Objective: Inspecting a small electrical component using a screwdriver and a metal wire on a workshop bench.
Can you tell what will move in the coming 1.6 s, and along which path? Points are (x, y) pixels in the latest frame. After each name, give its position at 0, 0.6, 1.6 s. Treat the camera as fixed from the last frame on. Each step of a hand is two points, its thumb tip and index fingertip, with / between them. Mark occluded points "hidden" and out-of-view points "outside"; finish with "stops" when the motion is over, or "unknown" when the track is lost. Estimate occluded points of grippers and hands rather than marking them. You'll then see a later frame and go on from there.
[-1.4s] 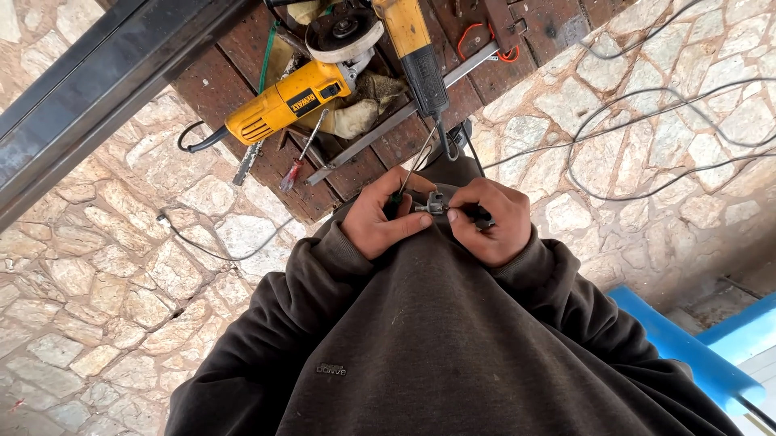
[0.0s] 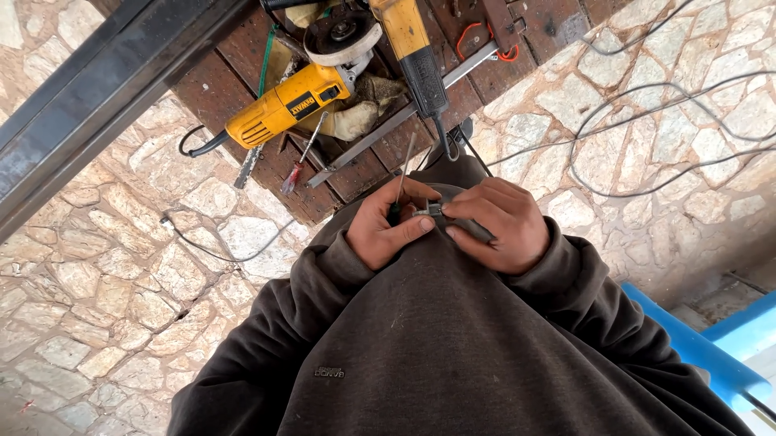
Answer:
small plug insert with metal prongs: (433, 210) (439, 218) (451, 249)
thin screwdriver with dark handle: (398, 197) (403, 204) (424, 238)
black power cord with plug housing: (473, 226) (480, 232) (494, 243)
left hand: (430, 223)/(433, 199) (435, 233)/(438, 206) (447, 267)/(448, 233)
right hand: (452, 225)/(452, 211) (460, 225)/(463, 214) (475, 253)/(477, 233)

